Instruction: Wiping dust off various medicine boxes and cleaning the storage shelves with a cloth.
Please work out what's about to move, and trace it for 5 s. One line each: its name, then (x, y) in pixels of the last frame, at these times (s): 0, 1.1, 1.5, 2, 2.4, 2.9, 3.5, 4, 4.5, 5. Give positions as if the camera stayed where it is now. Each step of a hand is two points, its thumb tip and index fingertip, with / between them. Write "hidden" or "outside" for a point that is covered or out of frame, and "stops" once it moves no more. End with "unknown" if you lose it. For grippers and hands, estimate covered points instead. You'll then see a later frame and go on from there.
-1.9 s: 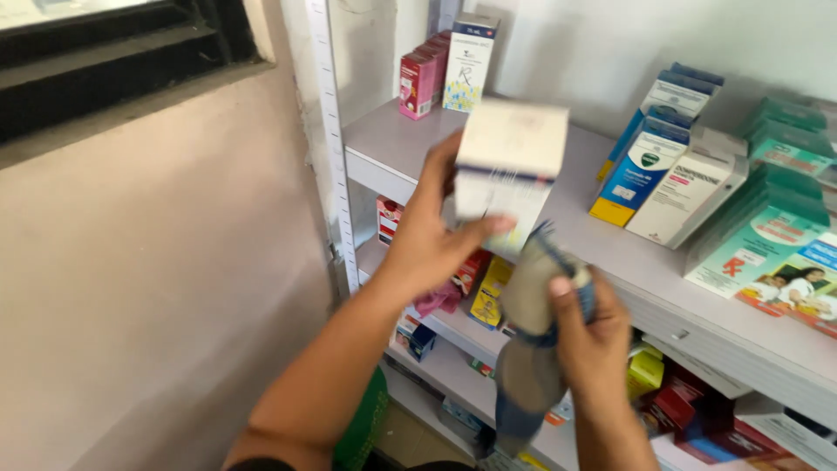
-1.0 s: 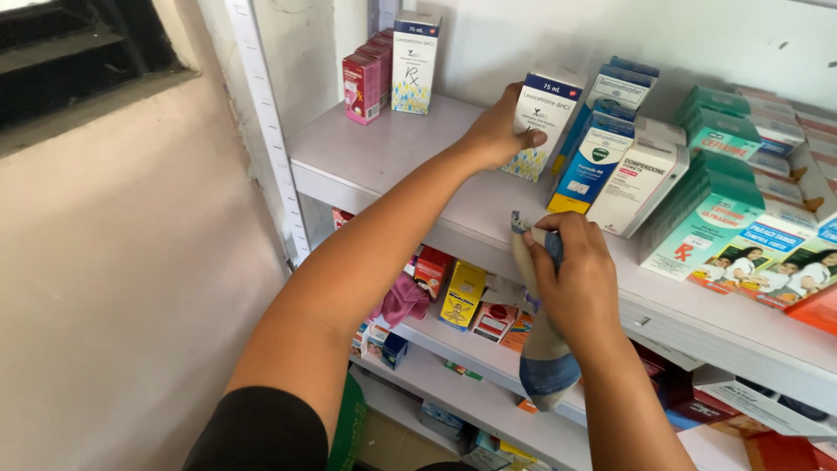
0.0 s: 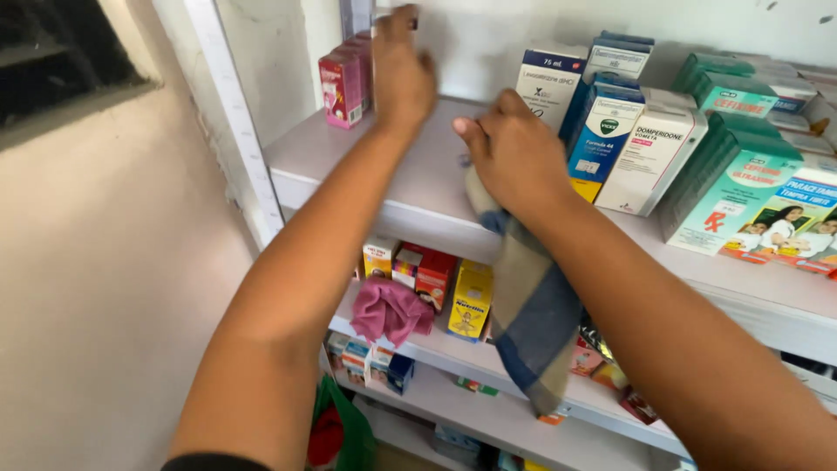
white Levocetirizine medicine box: (399, 33) (414, 33) (420, 31) (428, 17) (433, 39) (481, 335) (471, 307) (495, 327) (523, 348) (514, 356)
blue and beige checkered cloth: (530, 301) (461, 204) (463, 194) (476, 207) (518, 265) (481, 303) (555, 386) (498, 354) (571, 360) (551, 339)
left hand: (424, 57)/(415, 5) (402, 67)/(390, 12) (417, 74)/(373, 4) (433, 64)/(400, 10) (438, 120)/(378, 44) (506, 363)/(467, 276) (481, 358)/(440, 285) (507, 381)/(445, 284) (510, 395)/(506, 323) (517, 397)/(510, 353)
right hand: (459, 127)/(480, 138) (414, 85)/(447, 45) (421, 85)/(455, 39) (438, 88)/(427, 61) (487, 177)/(485, 170) (508, 334)/(502, 279) (579, 378)/(568, 359) (503, 362)/(496, 323) (607, 293)/(619, 265) (562, 309)/(562, 280)

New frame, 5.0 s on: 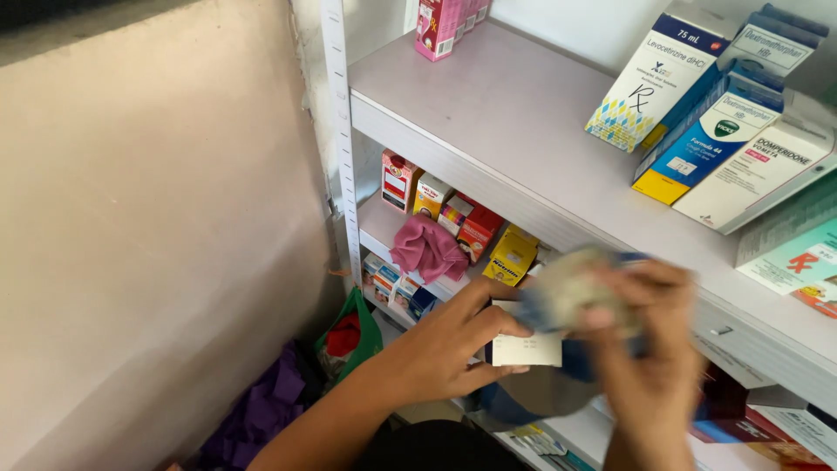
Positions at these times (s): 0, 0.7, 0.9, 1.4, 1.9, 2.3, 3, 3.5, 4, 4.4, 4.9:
white Levocetirizine medicine box: (526, 340) (503, 314) (502, 294) (492, 296) (552, 338) (568, 308) (564, 318) (532, 292) (519, 289) (558, 330) (551, 347)
blue and beige checkered cloth: (569, 334) (536, 359) (576, 323) (558, 329) (585, 367) (629, 353) (579, 404) (569, 386) (588, 330) (514, 420) (497, 431)
left hand: (518, 375)/(524, 334) (504, 352)/(501, 305) (513, 342)/(503, 292) (499, 296)/(463, 250) (570, 338)/(542, 282) (579, 342)/(501, 252) (563, 335)/(582, 305) (521, 283)/(567, 277) (466, 295)/(507, 257) (555, 397)/(500, 291) (519, 375)/(540, 296)
right hand: (590, 308)/(600, 279) (561, 296)/(566, 272) (621, 299)/(639, 290) (575, 353)/(594, 324) (594, 368)/(603, 327) (570, 376)/(643, 343) (647, 317)/(636, 279) (596, 357)/(628, 288) (595, 363)/(588, 313) (581, 360)/(544, 333) (603, 361)/(585, 321)

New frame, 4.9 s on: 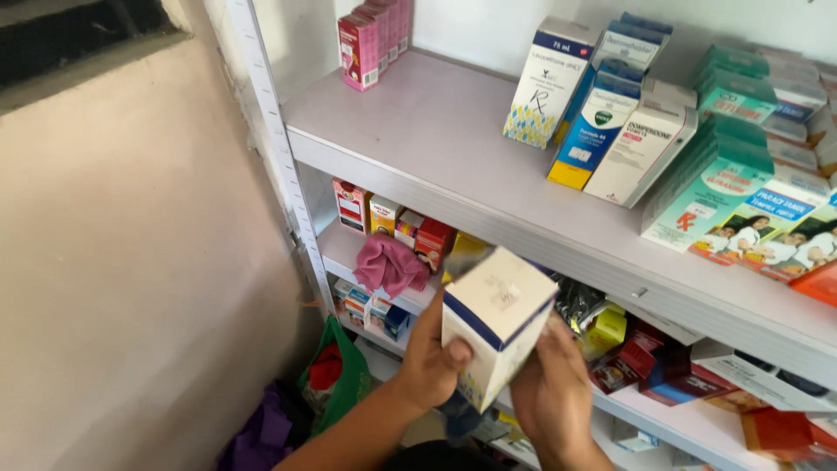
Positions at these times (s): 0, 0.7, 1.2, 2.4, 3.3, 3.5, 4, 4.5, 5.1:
white Levocetirizine medicine box: (494, 324) (519, 357) (512, 360) (470, 318) (478, 291) (469, 280) (432, 269) (478, 282) (459, 272)
blue and beige checkered cloth: (460, 412) (530, 270) (522, 272) (481, 218) (447, 379) (465, 356) (436, 366) (406, 285) (437, 381)
left hand: (459, 351)/(478, 281) (480, 366)/(511, 309) (467, 345)/(508, 301) (442, 288)/(507, 300) (412, 260)/(460, 257) (406, 259)/(430, 255) (438, 296)/(373, 261) (435, 323)/(436, 301) (406, 302)/(369, 248)
right hand: (545, 331)/(525, 298) (532, 379)/(556, 311) (510, 368)/(544, 314) (514, 286)/(514, 253) (493, 269)/(474, 264) (504, 248)/(476, 245) (475, 285)/(454, 271) (495, 273)/(470, 258) (483, 341)/(461, 284)

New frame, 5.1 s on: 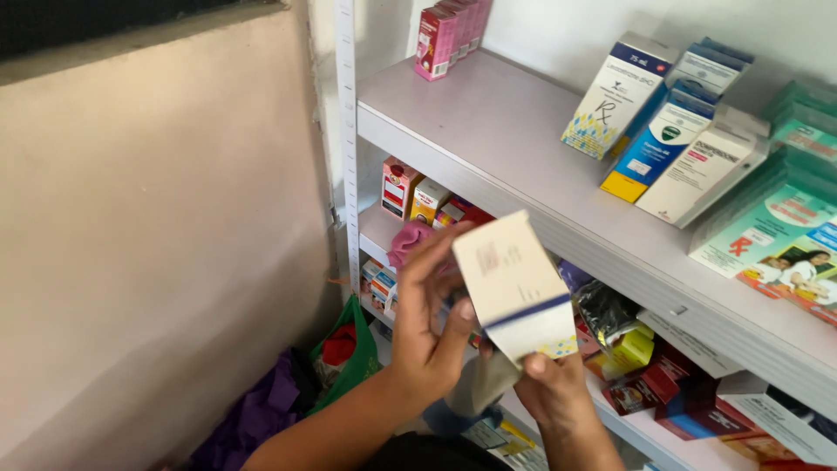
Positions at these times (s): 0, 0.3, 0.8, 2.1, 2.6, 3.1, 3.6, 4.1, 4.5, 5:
white Levocetirizine medicine box: (518, 288) (534, 278) (588, 166) (602, 131) (617, 125) stops
blue and beige checkered cloth: (477, 392) (597, 277) (561, 348) (576, 276) (580, 277) (456, 216) (379, 312) (397, 313) (374, 241) (383, 239)
pink cloth: (411, 243) (411, 243) (411, 243) (411, 243) (411, 243) (411, 243) (398, 239) (399, 252) (359, 160) (442, 84)
left hand: (472, 308)/(443, 249) (572, 370)/(514, 252) (585, 207)/(556, 111) (588, 159)/(595, 114) (502, 113)/(491, 60) (444, 203)/(447, 158) (393, 259)/(398, 264) (397, 278)/(392, 251) (372, 219)/(367, 195) (438, 178)/(459, 145)
right hand: (533, 361)/(512, 301) (515, 328)/(577, 292) (561, 326)/(577, 315) (585, 199)/(618, 164) (586, 198)/(592, 200) (469, 187)/(472, 188) (420, 262)/(429, 244) (421, 279)/(430, 257) (418, 231)/(426, 197) (450, 180)/(452, 135)

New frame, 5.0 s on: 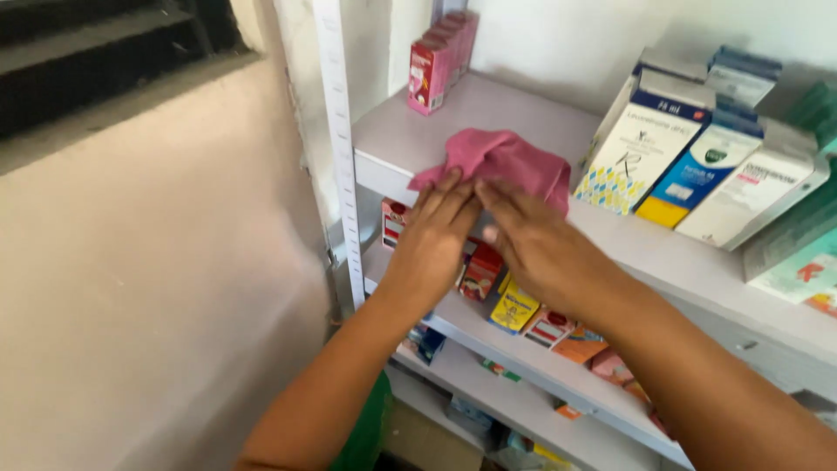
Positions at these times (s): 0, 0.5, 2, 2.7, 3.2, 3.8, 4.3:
blue and beige checkered cloth: (407, 305) (413, 299) (417, 203) (365, 225) (352, 221) (382, 200) (369, 230)
pink cloth: (500, 167) (487, 146) (522, 104) (426, 145) (391, 139) (447, 169) (489, 182)
left hand: (459, 230)/(479, 193) (445, 204)/(460, 169) (427, 144)/(442, 111) (342, 149)/(368, 99) (322, 156)/(335, 81) (360, 161)/(377, 116) (354, 177)/(378, 148)
right hand: (481, 239)/(476, 188) (466, 167)/(455, 141) (468, 96)/(474, 85) (401, 149)/(385, 121) (377, 142)/(355, 118) (436, 205)/(417, 186) (456, 201)/(451, 151)

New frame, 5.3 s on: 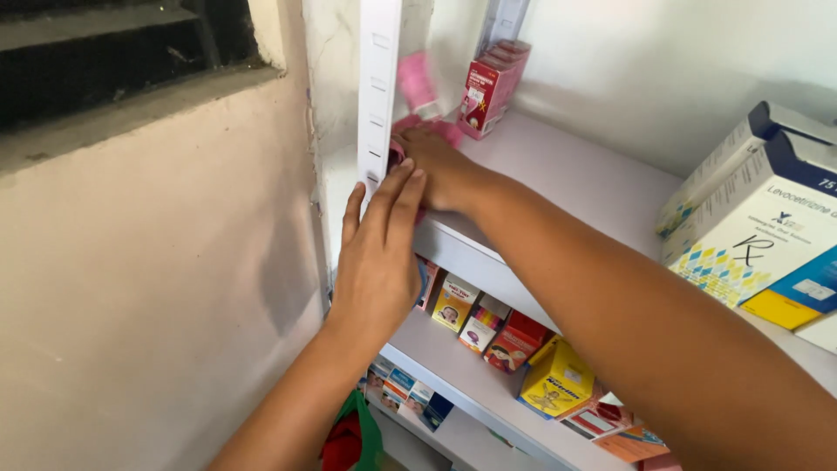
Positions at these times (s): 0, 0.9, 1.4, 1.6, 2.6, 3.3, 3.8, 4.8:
blue and beige checkered cloth: (420, 281) (497, 383) (505, 411) (470, 395) (535, 302) (534, 293) (552, 307) outside
pink cloth: (425, 133) (603, 286) (617, 250) (553, 219) (497, 222) stops
small pink and red medicine box: (484, 97) (484, 97) (484, 97) (484, 97) (484, 97) (509, 70) (532, 51) hidden
left hand: (395, 240)/(417, 174) (501, 300)/(549, 241) (570, 256)/(625, 210) (526, 229)/(595, 169) (478, 67)/(458, 53) (504, 85)/(489, 65) (535, 76)/(505, 22) outside/(523, 434)
right hand: (391, 176)/(379, 153) (582, 276)/(575, 235) (560, 267)/(551, 237) (492, 256)/(474, 223) (542, 126)/(546, 149) (497, 121)/(499, 87) (538, 112)/(561, 45) outside

